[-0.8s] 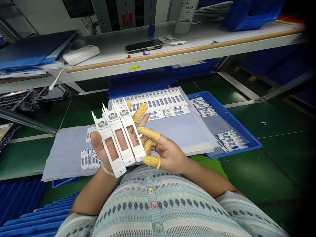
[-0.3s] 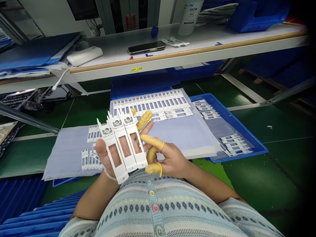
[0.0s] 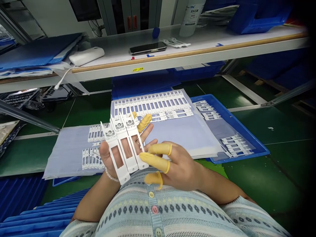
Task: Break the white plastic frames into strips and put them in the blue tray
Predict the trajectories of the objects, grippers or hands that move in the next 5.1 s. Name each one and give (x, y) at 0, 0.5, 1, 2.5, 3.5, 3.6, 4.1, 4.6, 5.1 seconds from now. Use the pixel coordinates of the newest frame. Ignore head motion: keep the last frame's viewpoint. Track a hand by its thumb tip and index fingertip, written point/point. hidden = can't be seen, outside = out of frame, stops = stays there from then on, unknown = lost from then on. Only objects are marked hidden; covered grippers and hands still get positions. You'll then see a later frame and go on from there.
white plastic frame strips: (124, 147) (123, 148) (129, 144) (133, 144) (157, 135) (157, 138) stops
left hand: (101, 138)/(124, 111) (106, 138)/(121, 109) (119, 137)/(131, 111) (133, 128)/(140, 107) (152, 149)/(150, 128) (151, 155)/(150, 135) (153, 153)/(152, 142) (150, 154)/(150, 142) (122, 139)/(114, 130)
right hand: (148, 179)/(141, 154) (136, 172)/(130, 157) (138, 166)/(134, 155) (144, 182)/(142, 177) (158, 151)/(157, 142) (162, 153)/(159, 144) (161, 154)/(160, 147) (161, 153)/(158, 146) (159, 147)/(156, 136)

